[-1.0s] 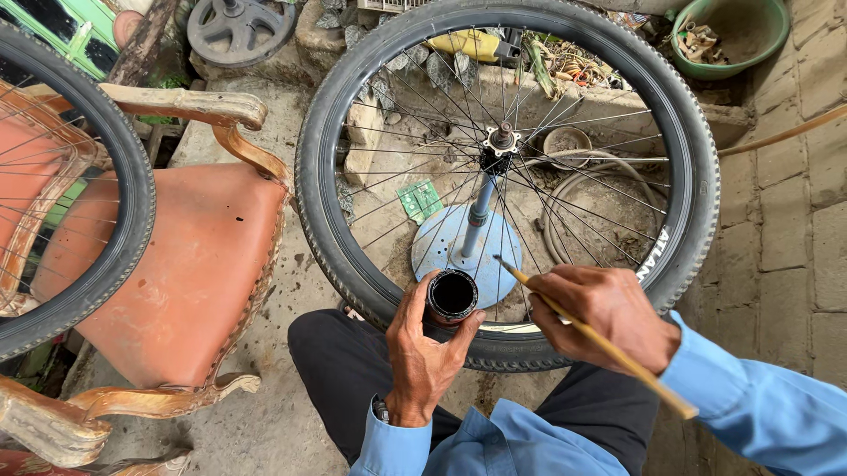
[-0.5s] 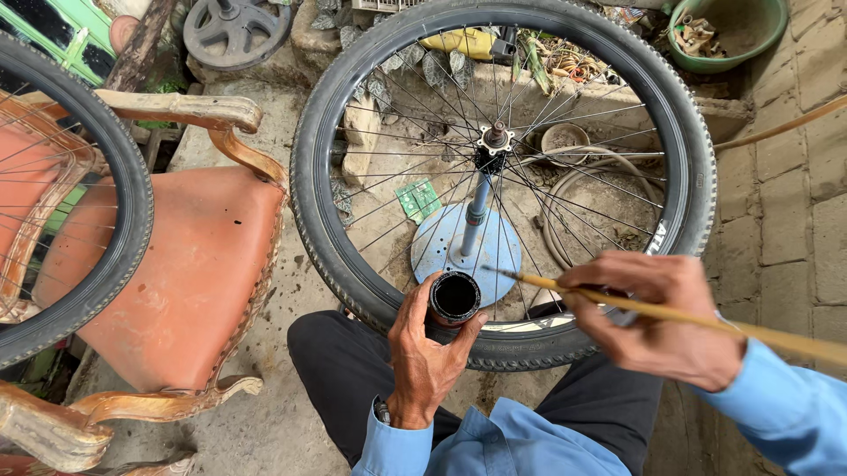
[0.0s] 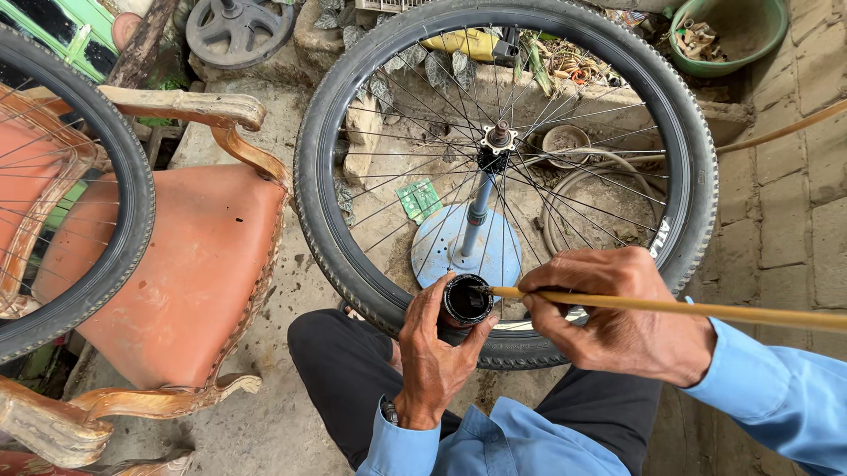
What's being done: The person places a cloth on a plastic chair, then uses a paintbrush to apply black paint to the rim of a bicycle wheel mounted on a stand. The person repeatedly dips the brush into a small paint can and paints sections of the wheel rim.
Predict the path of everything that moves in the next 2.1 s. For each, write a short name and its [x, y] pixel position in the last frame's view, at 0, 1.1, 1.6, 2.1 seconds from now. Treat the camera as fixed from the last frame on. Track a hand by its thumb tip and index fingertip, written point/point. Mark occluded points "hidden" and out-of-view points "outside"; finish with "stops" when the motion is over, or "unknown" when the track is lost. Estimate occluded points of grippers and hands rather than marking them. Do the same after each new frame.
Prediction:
long wooden paintbrush: [668, 307] [686, 285] [653, 316] [676, 358]
small can of black paint: [464, 304] [450, 301] stops
left hand: [493, 318]/[452, 275] [477, 315]/[435, 273] stops
right hand: [536, 300]/[528, 288] [595, 259]/[590, 245] [565, 296]/[558, 284] [573, 344]/[560, 330]

